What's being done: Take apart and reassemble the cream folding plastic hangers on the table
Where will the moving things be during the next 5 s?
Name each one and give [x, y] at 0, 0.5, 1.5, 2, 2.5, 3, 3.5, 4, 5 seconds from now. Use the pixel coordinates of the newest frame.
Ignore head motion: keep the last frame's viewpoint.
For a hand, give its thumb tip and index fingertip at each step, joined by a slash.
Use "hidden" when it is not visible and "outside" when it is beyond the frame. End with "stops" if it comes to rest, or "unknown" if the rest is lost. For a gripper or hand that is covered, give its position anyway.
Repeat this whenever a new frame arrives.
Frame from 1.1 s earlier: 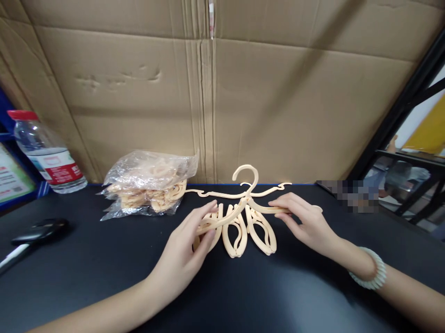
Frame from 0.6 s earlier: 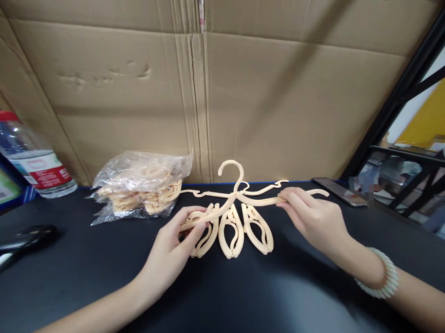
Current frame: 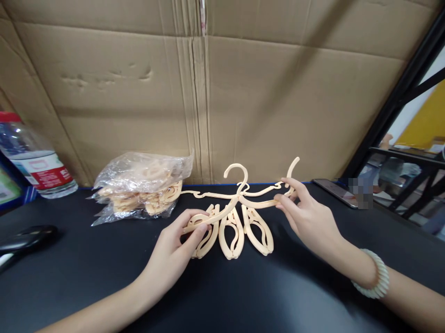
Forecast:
cream folding plastic hanger: [238, 198] [233, 195] [246, 230] [245, 235] [236, 202] [239, 200] [232, 241] [232, 255] [235, 269]
left hand: [210, 222]/[211, 220] [208, 222]/[210, 220] [208, 221]/[200, 206] [208, 222]/[200, 212] [203, 215]/[187, 214] [201, 217]/[185, 216] [213, 230]/[205, 210] [218, 239]/[213, 228] [229, 253]/[227, 239]
right hand: [286, 202]/[279, 201] [280, 209]/[280, 195] [282, 200]/[284, 192] [275, 214]/[275, 216] [290, 219]/[290, 227] [275, 226]/[263, 215] [269, 272]/[254, 259] [270, 288]/[242, 254] [274, 304]/[242, 277]

